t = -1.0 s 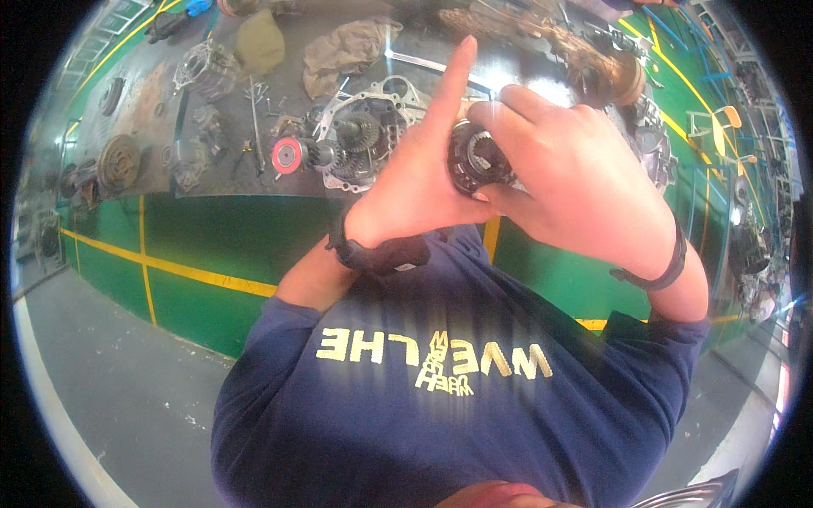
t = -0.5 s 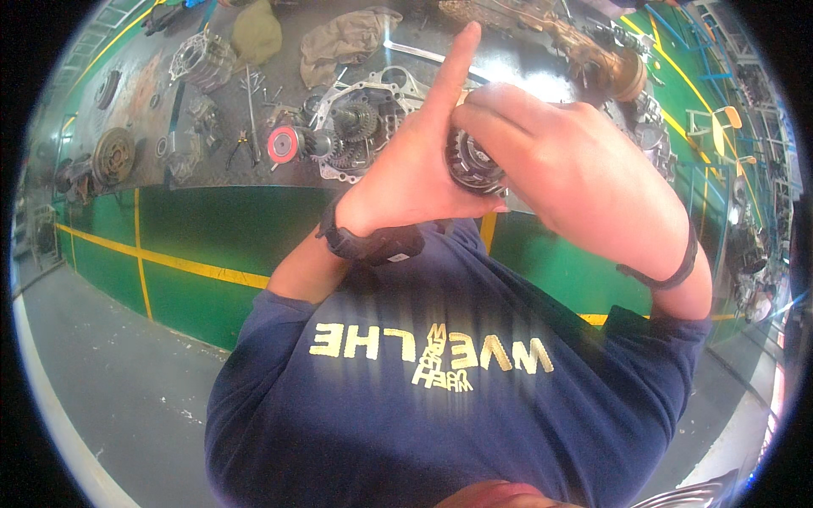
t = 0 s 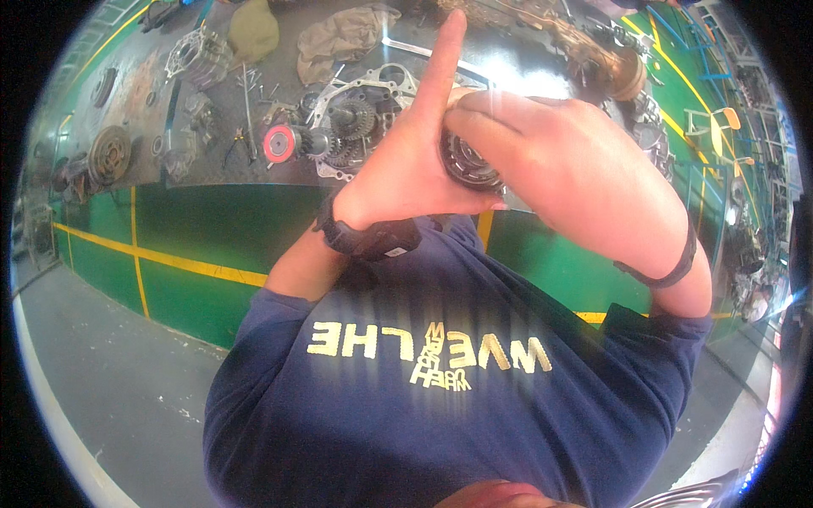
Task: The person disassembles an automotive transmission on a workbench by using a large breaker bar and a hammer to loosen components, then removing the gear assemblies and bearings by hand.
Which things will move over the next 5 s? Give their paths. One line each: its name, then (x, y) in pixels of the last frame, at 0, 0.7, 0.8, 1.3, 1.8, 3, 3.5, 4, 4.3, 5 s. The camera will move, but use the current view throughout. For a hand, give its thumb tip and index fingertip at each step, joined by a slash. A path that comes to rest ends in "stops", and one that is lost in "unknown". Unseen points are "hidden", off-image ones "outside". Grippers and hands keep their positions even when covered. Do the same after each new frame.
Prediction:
shift fork and rod with synchronizer hub: (474, 155) (421, 171) (402, 186) (303, 223) (348, 218) (351, 262) (362, 258) (340, 261) (332, 246) (354, 252)
left hand: (504, 197)/(447, 23) (448, 203)/(413, 104) (428, 214)/(398, 135) (333, 236)/(294, 192) (362, 243)/(357, 192) (373, 277)/(339, 237) (383, 274)/(350, 232) (359, 276)/(331, 229) (321, 259)/(324, 226) (330, 261)/(354, 230)
right hand: (522, 175)/(484, 132) (526, 140)/(519, 115) (486, 130)/(480, 111) (359, 131)/(342, 108) (358, 126)/(345, 103) (346, 115)/(351, 103) (415, 139)/(419, 123) unknown

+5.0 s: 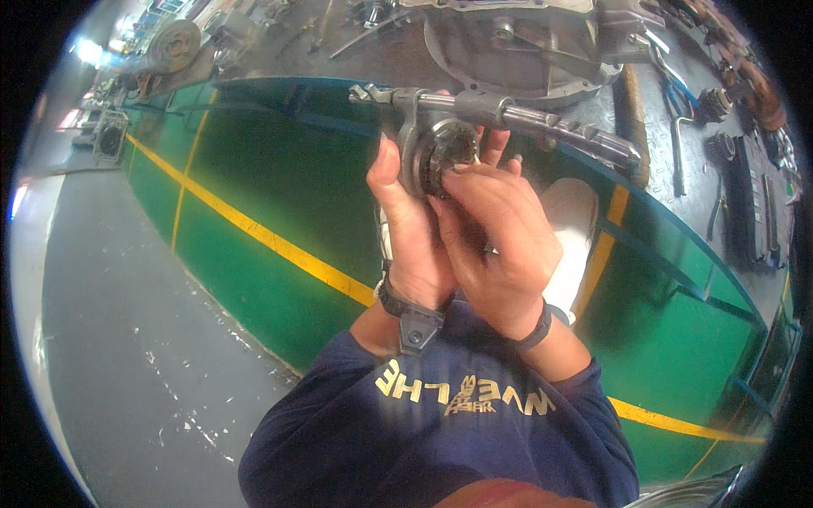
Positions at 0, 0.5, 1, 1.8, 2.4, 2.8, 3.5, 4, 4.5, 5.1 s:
shift fork and rod with synchronizer hub: (436, 150) (432, 152) (424, 181) (398, 132) (402, 144) (404, 147) (406, 151) (406, 150) (408, 157) (380, 148)
left hand: (367, 141)/(449, 106) (369, 150)/(463, 123) (374, 164)/(430, 130) (355, 129)/(391, 108) (365, 141)/(398, 123) (371, 143)/(402, 126) (372, 145)/(403, 127) (374, 146)/(404, 131) (379, 150)/(408, 133) (340, 147)/(378, 117)
right hand: (455, 201)/(470, 173) (451, 220)/(444, 185) (450, 247)/(439, 211) outside outside outside outside outside outside unknown

